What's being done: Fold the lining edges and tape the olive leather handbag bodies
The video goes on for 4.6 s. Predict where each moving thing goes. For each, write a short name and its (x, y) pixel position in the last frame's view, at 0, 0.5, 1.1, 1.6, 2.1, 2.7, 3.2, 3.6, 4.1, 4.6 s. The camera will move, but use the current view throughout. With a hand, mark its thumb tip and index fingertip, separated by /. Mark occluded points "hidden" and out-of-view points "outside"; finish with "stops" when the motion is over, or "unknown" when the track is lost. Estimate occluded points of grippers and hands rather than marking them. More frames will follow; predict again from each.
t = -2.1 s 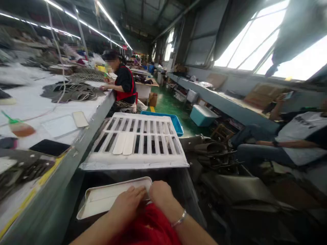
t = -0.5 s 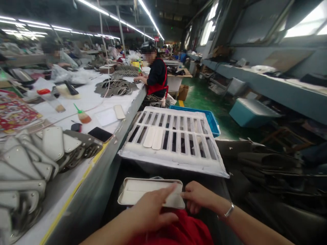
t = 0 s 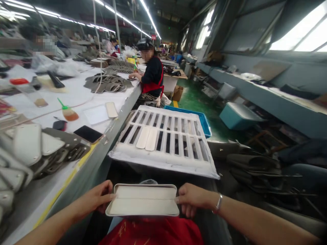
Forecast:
olive handbag body with white lining: (143, 201) (144, 199) (149, 204) (147, 202) (146, 202) (143, 202) (142, 200) (147, 200) (144, 202) (145, 202)
left hand: (121, 192)/(115, 192) (128, 189)/(130, 177) (164, 192)/(169, 198) (161, 195)/(168, 194) unknown
right hand: (177, 201)/(184, 205) (179, 197)/(181, 191) (174, 192)/(174, 195) (173, 190)/(175, 193) (167, 190)/(161, 187) (152, 187)/(146, 188) (129, 185)/(128, 192) (142, 187)/(139, 189) (177, 220)/(176, 214) (177, 216)/(175, 217)

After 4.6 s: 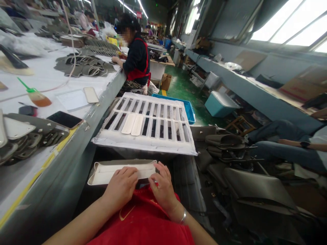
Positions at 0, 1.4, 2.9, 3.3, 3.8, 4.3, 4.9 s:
left hand: (135, 180)/(138, 181) (138, 178)/(138, 176) (139, 176)/(139, 178) (139, 175)/(139, 176) (139, 173)/(139, 173) (138, 175)/(138, 175) (129, 176)/(131, 174)
right hand: (152, 180)/(151, 181) (153, 180)/(151, 182) (149, 172)/(147, 191) (149, 173)/(146, 189) (145, 176)/(141, 186) (142, 177)/(136, 184) (147, 177)/(139, 186)

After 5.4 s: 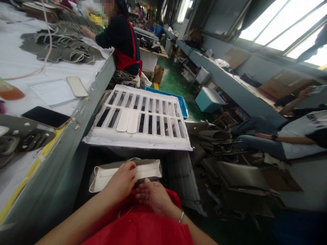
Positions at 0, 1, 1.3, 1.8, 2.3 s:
olive handbag body with white lining: (126, 175) (125, 172) (125, 171) (124, 169) (121, 170)
left hand: (135, 176)/(136, 180) (118, 178)/(118, 182) (117, 176)/(119, 177) (115, 175)/(119, 174) (102, 179)/(102, 179)

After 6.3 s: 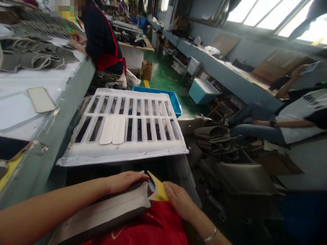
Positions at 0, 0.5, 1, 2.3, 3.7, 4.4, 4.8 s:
olive handbag body with white lining: (105, 216) (112, 203) (114, 204) hidden hidden (114, 220) (107, 217)
yellow plastic scraper tool: (160, 191) (153, 185) (155, 185) (154, 182) (161, 190) (171, 206) (164, 197)
left hand: (144, 172)/(150, 180) (141, 162)/(151, 180) (142, 161)/(151, 186) unknown
right hand: (166, 187)/(162, 192) (155, 178)/(157, 181) (145, 172)/(152, 179) (140, 177)/(147, 180) (147, 181)/(152, 185) (159, 191)/(164, 197) (161, 178)/(163, 189)

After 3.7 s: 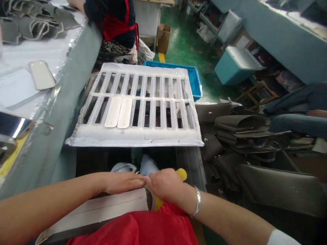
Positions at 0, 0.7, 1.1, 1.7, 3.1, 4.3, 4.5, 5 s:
olive handbag body with white lining: hidden (103, 219) (97, 211) (93, 211) (87, 206) (91, 208) (95, 211) (89, 215)
yellow plastic scraper tool: (162, 191) (172, 212) (165, 202) (84, 181) (70, 186) (175, 198) (176, 230) (167, 225)
right hand: (145, 178)/(153, 182) (159, 194)/(166, 197) (163, 181)/(165, 191) (57, 179)/(86, 175) (33, 199)/(64, 188) (163, 189)/(169, 191) (165, 219)/(165, 211) (159, 231)/(160, 212)

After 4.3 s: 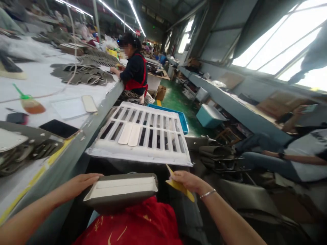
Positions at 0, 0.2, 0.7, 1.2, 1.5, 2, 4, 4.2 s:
olive handbag body with white lining: (122, 191) (127, 190) (125, 191) (124, 189) (123, 188) (126, 187) (124, 179) (123, 183)
yellow plastic scraper tool: (179, 185) (180, 207) (175, 203) (169, 190) (169, 190) (168, 191) (159, 184) (160, 186)
left hand: (103, 179)/(107, 176) (130, 189)/(131, 168) (151, 195)/(157, 172) (150, 194)/(156, 170) (149, 193)/(154, 171) (150, 211)/(158, 171) (147, 183)/(159, 168) (148, 189)/(158, 169)
right hand: (172, 177)/(174, 183) (174, 197)/(171, 199) (171, 203)/(169, 196) (166, 191)/(164, 190) (166, 189)/(164, 191) (167, 189)/(163, 192) (157, 186)/(153, 188) (158, 187)/(154, 191)

